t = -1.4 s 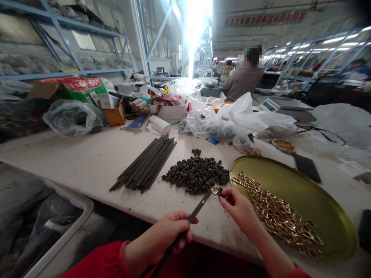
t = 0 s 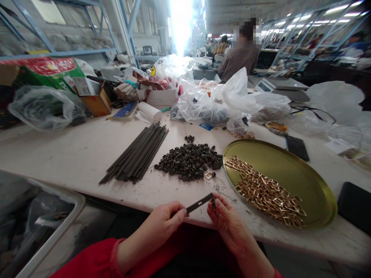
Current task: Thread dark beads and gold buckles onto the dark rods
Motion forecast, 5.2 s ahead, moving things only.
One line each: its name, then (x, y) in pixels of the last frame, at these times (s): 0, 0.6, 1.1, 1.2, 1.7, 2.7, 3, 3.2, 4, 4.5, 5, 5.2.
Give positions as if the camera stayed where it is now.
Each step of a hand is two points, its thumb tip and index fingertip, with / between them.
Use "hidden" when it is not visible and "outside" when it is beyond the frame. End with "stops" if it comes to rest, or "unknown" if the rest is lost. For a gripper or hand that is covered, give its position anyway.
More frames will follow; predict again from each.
dark flat strap: (192, 207) (201, 224) (205, 212) (202, 211) (196, 187) (181, 198) (178, 201) (181, 201) (185, 202) (186, 208) (188, 213) (188, 213)
gold buckle: (208, 176) (208, 176) (208, 176) (208, 176) (209, 173) (198, 190) (193, 205) (194, 207) (195, 209) (196, 215) stops
dark loop bead: (213, 202) (207, 221) (199, 217) (197, 215) hidden hidden hidden hidden hidden hidden hidden hidden
left hand: (188, 212)/(185, 224) (196, 227)/(195, 244) (197, 221)/(198, 229) (196, 214)/(198, 215) (194, 188)/(193, 199) (191, 202)/(190, 205) (190, 203)/(187, 212) (189, 205)/(187, 212) (194, 209)/(194, 213) (195, 213)/(190, 219) (192, 218)/(189, 223) (192, 217)/(188, 222)
right hand: (216, 201)/(215, 194) (208, 219)/(207, 213) (206, 215)/(204, 209) (199, 214)/(198, 209) (211, 174)/(211, 173) (201, 192)/(200, 192) (195, 205)/(193, 199) (195, 206)/(194, 200) (195, 209)/(199, 210) (195, 218)/(197, 219) (192, 222)/(196, 232) (193, 221)/(195, 227)

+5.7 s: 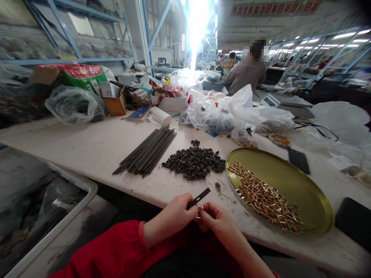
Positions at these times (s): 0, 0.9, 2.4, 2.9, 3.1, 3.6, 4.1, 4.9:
dark flat strap: (192, 203) (198, 206) (206, 208) (206, 204) (206, 205) (207, 210) (204, 220) (193, 212)
gold buckle: (199, 212) (208, 200) (199, 211) (199, 210) (200, 211) (199, 217) (199, 220) (197, 214)
left hand: (197, 208)/(194, 213) (194, 208)/(192, 219) (204, 216)/(202, 217) (203, 212)/(198, 212) (205, 210)/(198, 214) (205, 216)/(194, 218) (203, 221)/(195, 223) (197, 215)/(197, 217)
right hand: (197, 209)/(199, 217) (207, 202)/(203, 194) (202, 214)/(201, 210) (201, 210)/(201, 207) (201, 208)/(201, 209) (203, 210)/(201, 217) (210, 223)/(199, 219) (201, 215)/(201, 218)

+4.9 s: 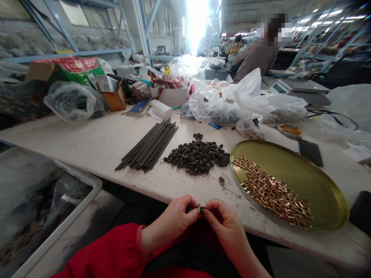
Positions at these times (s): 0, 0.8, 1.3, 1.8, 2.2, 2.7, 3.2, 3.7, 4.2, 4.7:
dark flat strap: (195, 208) (199, 215) (198, 216) (198, 214) (206, 208) (205, 192) (204, 193) (201, 204) (201, 211) (201, 208)
gold buckle: (199, 210) (203, 215) (202, 220) (203, 212) (209, 210) (208, 207) (207, 204) (205, 201) (207, 208) (219, 203)
dark loop bead: (221, 180) (221, 180) (221, 180) (221, 180) (221, 180) (221, 177) (207, 192) (207, 205) hidden hidden
left hand: (199, 211)/(199, 213) (196, 215)/(202, 202) (199, 223)/(201, 196) (200, 220)/(203, 190) (206, 212)/(215, 204) (208, 193)/(206, 199) (205, 193)/(204, 202) (197, 206)/(203, 190) (200, 206)/(199, 187) (207, 212)/(210, 204)
right hand: (204, 211)/(204, 214) (209, 216)/(205, 208) (207, 219)/(204, 209) (209, 221)/(208, 211) (211, 205)/(211, 197) (222, 176)/(221, 179) (209, 192)/(210, 193) (213, 201)/(206, 203) (203, 210)/(198, 199) (208, 201)/(209, 203)

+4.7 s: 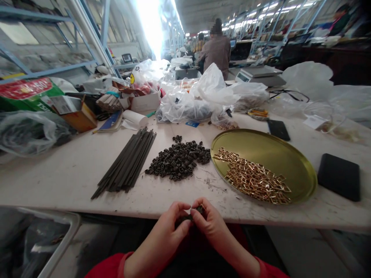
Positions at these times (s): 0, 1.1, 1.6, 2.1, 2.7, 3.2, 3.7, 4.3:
dark flat strap: (187, 218) (190, 231) (180, 209) (175, 196) (167, 199) stops
gold buckle: (201, 208) (203, 226) hidden hidden (207, 193) stops
dark flat strap: hidden hidden hidden (125, 159) (173, 191) (175, 189) (175, 190) (179, 207)
dark loop bead: hidden hidden hidden hidden hidden (197, 162) (199, 164) (193, 195)
left hand: (190, 223)/(193, 212) (186, 234)/(190, 246) (154, 166)/(154, 170) (139, 155)/(136, 153) (159, 200)/(165, 197) (174, 196)/(180, 193) (173, 195)/(179, 197) (172, 214)/(179, 220)
right hand: (190, 209)/(193, 210) (197, 225)/(190, 218) unknown

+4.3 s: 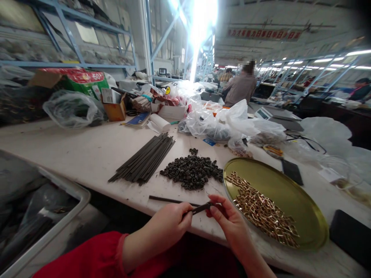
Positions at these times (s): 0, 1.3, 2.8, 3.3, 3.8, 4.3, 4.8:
dark flat strap: (197, 210) (201, 222) (206, 208) (205, 200) (194, 207) (194, 205) (193, 209)
dark loop bead: (212, 204) (204, 220) hidden hidden hidden hidden hidden
gold buckle: hidden hidden (238, 197) (209, 207) (199, 210) (197, 212) (197, 220)
left hand: (191, 214)/(195, 222) (201, 224)/(200, 237) (200, 209)/(201, 219) (204, 204)/(200, 214) (197, 213)/(196, 216) (198, 212)/(193, 217) (196, 214)/(195, 220)
right hand: (210, 208)/(208, 198) (208, 219)/(206, 217) (241, 196)/(241, 198) (212, 210)/(211, 208) (199, 214)/(199, 213) (200, 216)/(199, 212) (203, 208)/(199, 213)

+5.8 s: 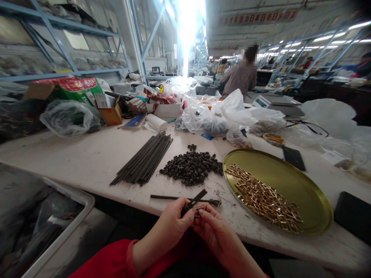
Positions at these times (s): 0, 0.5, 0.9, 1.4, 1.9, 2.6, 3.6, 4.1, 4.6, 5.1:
dark flat strap: (191, 203) (190, 205) (191, 204) (189, 205) (196, 216) (200, 216) (198, 228) (194, 220) (191, 226) (195, 226)
gold buckle: (197, 214) (195, 217) (197, 214) (205, 202) (203, 213) (193, 218) (197, 230) (197, 222) (193, 225) (202, 225)
left hand: (198, 208)/(196, 214) (195, 212)/(193, 218) (198, 212)/(196, 217) (188, 210)/(190, 219) (194, 220)/(195, 232) (197, 221)/(190, 226) (198, 229)/(193, 236) (198, 226)/(197, 232) (192, 228)/(197, 229) (201, 236)/(204, 216)
right hand: (199, 210)/(198, 209) (196, 218)/(197, 214) (196, 213)/(198, 217) (206, 204)/(206, 199) (204, 212)/(206, 210) (198, 219)/(198, 219) (202, 229)/(201, 231) (200, 220)/(200, 219) (197, 241)/(190, 229) (201, 221)/(202, 215)

